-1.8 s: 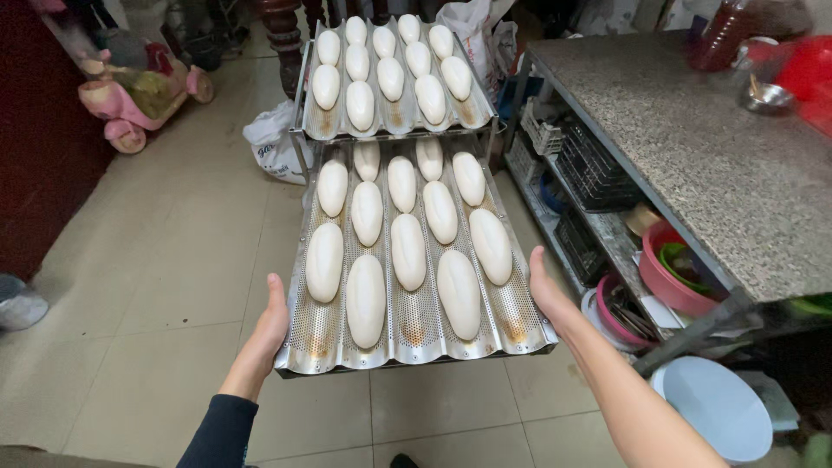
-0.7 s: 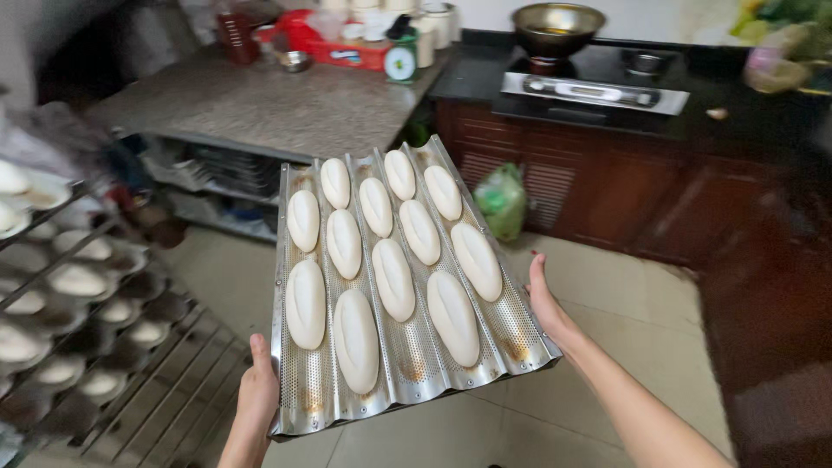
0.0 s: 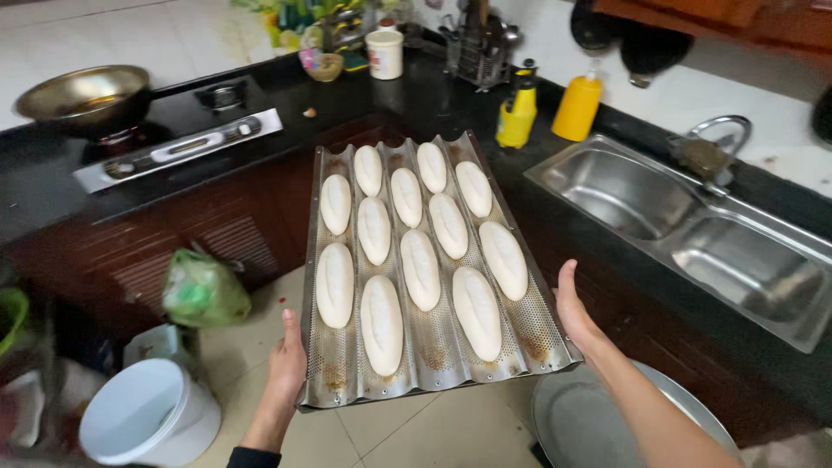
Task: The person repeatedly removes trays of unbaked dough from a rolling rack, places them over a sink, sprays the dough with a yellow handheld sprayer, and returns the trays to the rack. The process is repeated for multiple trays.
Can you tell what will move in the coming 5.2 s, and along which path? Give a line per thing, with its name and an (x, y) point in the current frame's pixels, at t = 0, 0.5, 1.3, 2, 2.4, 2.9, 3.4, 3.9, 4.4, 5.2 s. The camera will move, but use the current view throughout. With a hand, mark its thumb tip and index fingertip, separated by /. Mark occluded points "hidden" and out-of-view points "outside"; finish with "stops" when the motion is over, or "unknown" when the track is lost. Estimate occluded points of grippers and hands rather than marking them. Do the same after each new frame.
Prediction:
perforated metal tray of dough loaves: (420, 264) (549, 256) (627, 276) (643, 274) (648, 267) stops
yellow pump sprayer with black handle: (517, 114) (517, 114) (517, 114) (517, 114) (517, 114) (517, 114) (501, 114) (551, 113) (724, 218) (735, 249)
left hand: (289, 312)/(306, 342) (442, 224)/(437, 256) (537, 215)/(526, 236) (548, 226)/(538, 242) (514, 197)/(507, 205) (439, 98)/(439, 96) (427, 94)/(429, 96) (513, 96)/(518, 100) (605, 123)/(612, 121) (608, 155)/(611, 151)
right hand: (571, 264)/(549, 283) (695, 304)/(667, 314) (741, 355)/(693, 364) (753, 350)/(722, 370) (724, 225)/(719, 236) (511, 81)/(516, 88) (498, 66)/(496, 79) (589, 21)/(560, 40) (759, 90)/(724, 124) (810, 130)/(775, 149)

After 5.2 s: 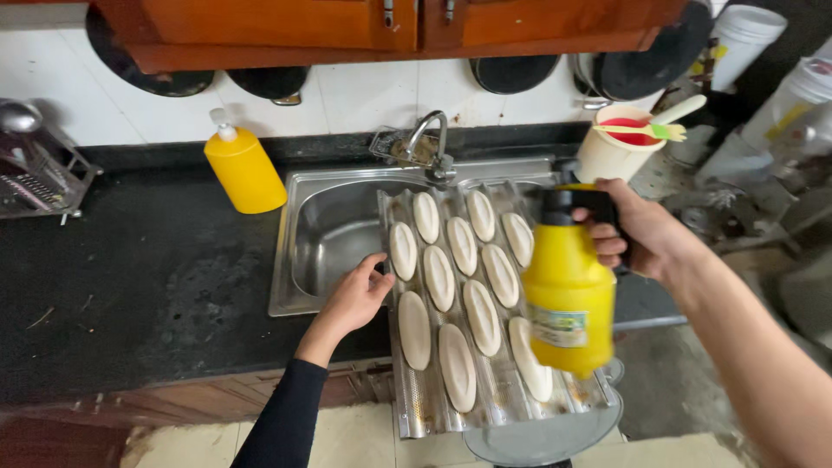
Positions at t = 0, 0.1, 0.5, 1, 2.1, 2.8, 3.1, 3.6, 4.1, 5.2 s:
yellow pump sprayer with black handle: (569, 286) (612, 298) (550, 346) outside (518, 439) (276, 271) (204, 254) (173, 241) stops
left hand: (392, 276)/(383, 256) (397, 283)/(389, 263) (392, 320)/(387, 295) (356, 399)/(355, 365) (387, 411)/(382, 377) (142, 361)/(136, 340) (73, 327)/(74, 310) (89, 297)/(96, 283) (255, 275)/(256, 275) (386, 374)/(380, 382)
right hand: (599, 182)/(584, 218) (623, 197)/(605, 230) (585, 259)/(567, 290) (649, 365)/(625, 400) (540, 365)/(523, 415) (223, 236)/(229, 250) (153, 225)/(156, 234) (109, 228)/(137, 224) (403, 190)/(402, 189) (578, 340)/(575, 362)

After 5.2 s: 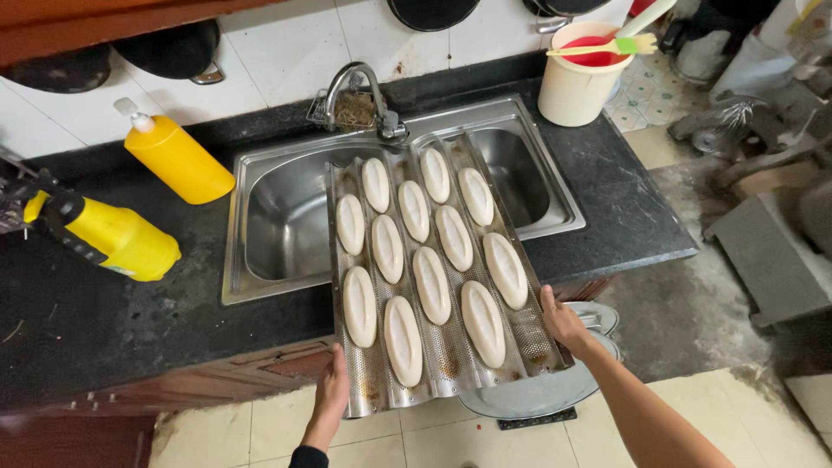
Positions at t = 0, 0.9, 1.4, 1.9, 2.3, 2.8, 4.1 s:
perforated metal tray of dough loaves: (430, 276) (598, 430) outside hidden hidden hidden hidden
left hand: (337, 347)/(341, 355) (415, 376)/(416, 384) outside outside unknown
right hand: (546, 288)/(549, 311) outside unknown

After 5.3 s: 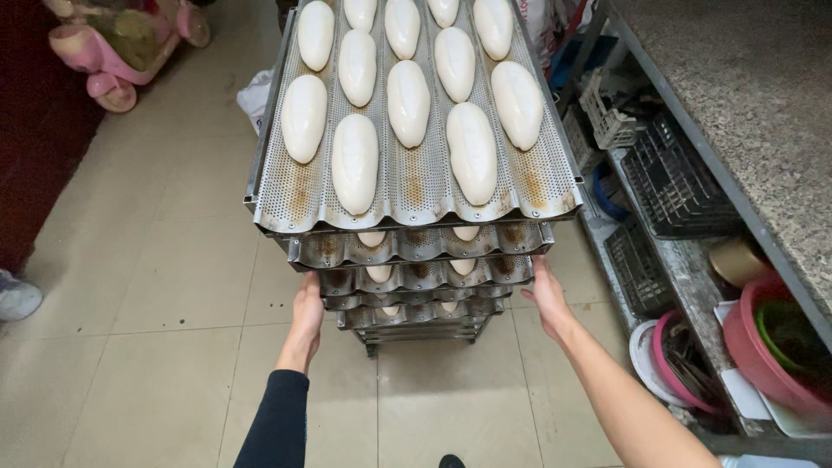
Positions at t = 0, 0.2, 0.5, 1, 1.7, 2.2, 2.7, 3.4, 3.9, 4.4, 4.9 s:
perforated metal tray of dough loaves: (424, 276) (425, 278) (432, 291) (438, 309) (510, 463) outside outside hidden hidden hidden hidden
left hand: (309, 274)/(316, 269) (307, 292)/(313, 285) (299, 331)/(320, 340) (298, 359)/(315, 374) outside outside outside unknown
right hand: (541, 256)/(534, 251) (541, 264)/(537, 259) (573, 285)/(551, 309) (582, 337)/(566, 347) outside outside unknown

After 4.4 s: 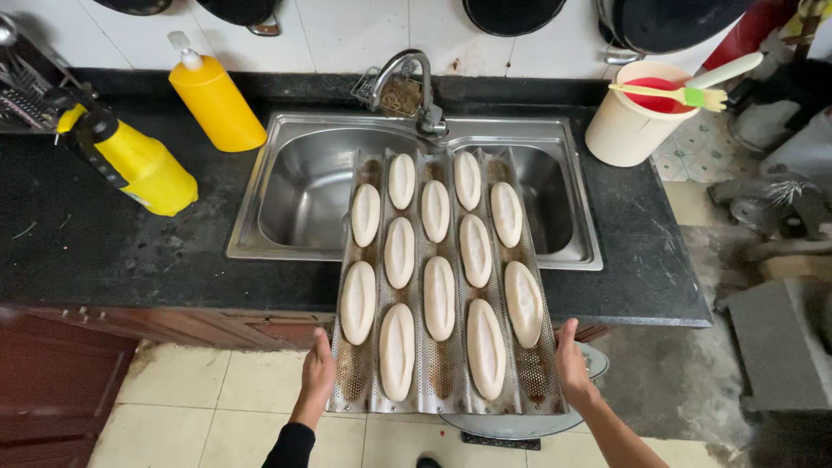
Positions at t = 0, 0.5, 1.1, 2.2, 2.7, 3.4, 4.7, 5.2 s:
yellow pump sprayer with black handle: (140, 165) (140, 165) (140, 165) (167, 198) (497, 232) (495, 247) (434, 419) outside
left hand: (320, 331)/(332, 342) (295, 329)/(300, 334) outside (86, 196)/(107, 210) (248, 206)/(262, 207) (267, 231)/(264, 212) (238, 327)/(262, 313) (244, 365)/(270, 348)
right hand: (573, 324)/(550, 336) (597, 269)/(574, 286) (98, 165)/(128, 161) (65, 66)/(47, 135) (453, 66)/(443, 149) (507, 120)/(489, 166) (437, 344)/(409, 378) (505, 445)/outside

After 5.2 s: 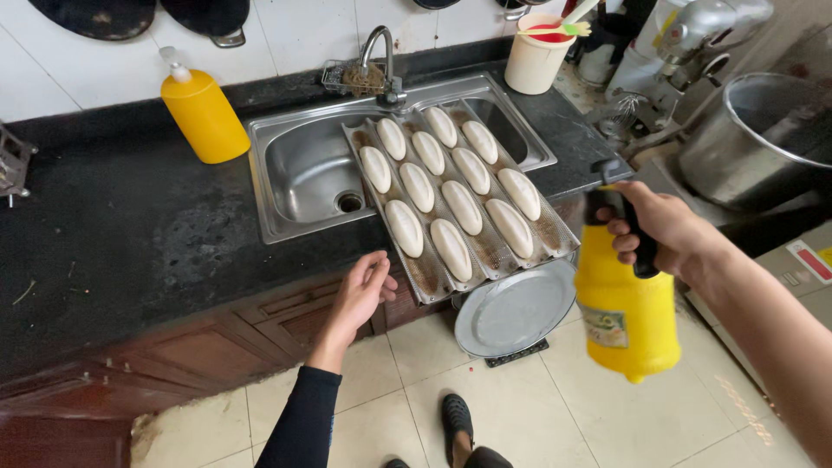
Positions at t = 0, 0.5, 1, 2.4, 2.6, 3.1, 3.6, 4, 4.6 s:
perforated metal tray of dough loaves: (459, 202) (459, 202) (459, 202) (459, 202) (459, 202) (459, 202) (459, 202) (442, 218) (480, 230)
yellow pump sprayer with black handle: (625, 286) (527, 240) (552, 125) (147, 185) (136, 186) (160, 189) stops
left hand: (386, 261)/(389, 255) (394, 230)/(396, 226) (373, 178)/(378, 185) (50, 258)/(72, 257) (74, 251)/(93, 250) (281, 191)/(290, 201) (377, 248)/(372, 255) (378, 271)/(373, 286) (387, 271)/(389, 296)
right hand: (617, 184)/(604, 217) (556, 114)/(541, 168) (538, 31)/(540, 62) (86, 159)/(108, 162) (75, 164)/(102, 170) (427, 94)/(415, 109) (573, 194)/(557, 217) (538, 209)/(536, 230) (600, 241)/(577, 261)

